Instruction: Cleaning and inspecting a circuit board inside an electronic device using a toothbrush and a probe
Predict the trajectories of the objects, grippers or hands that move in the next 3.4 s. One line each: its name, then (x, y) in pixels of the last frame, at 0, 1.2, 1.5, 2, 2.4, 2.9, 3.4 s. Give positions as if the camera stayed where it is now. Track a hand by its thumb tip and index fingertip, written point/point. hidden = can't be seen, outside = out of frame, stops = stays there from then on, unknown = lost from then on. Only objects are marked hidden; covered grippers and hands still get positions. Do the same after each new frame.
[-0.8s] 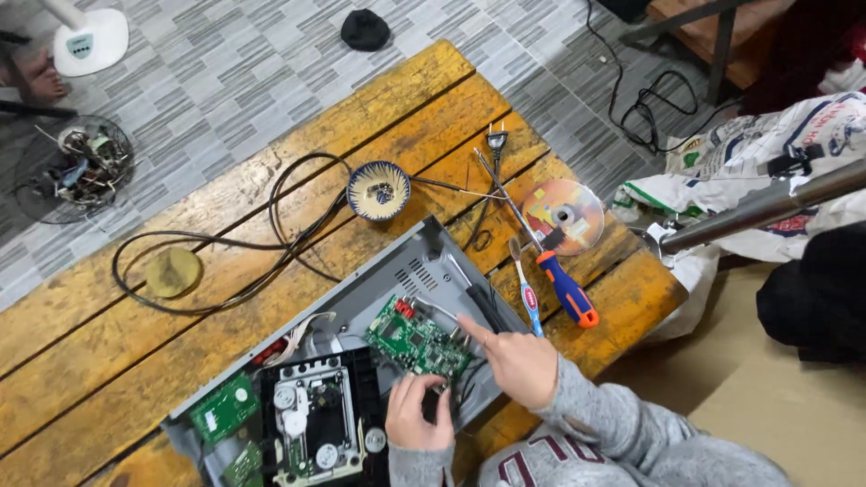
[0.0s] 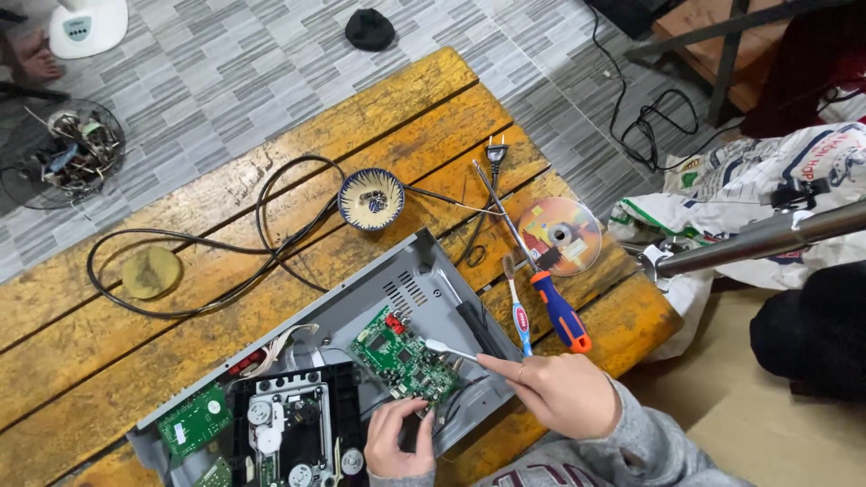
white toothbrush: (470, 357) (444, 373) (440, 370) (432, 356) (417, 368) (416, 357) (423, 356)
right hand: (508, 381)/(476, 358) (476, 395)/(447, 369) (470, 397)/(442, 365) (460, 385)/(433, 358) (446, 394)/(419, 368) (442, 387)/(415, 361) (449, 384)/(424, 360)

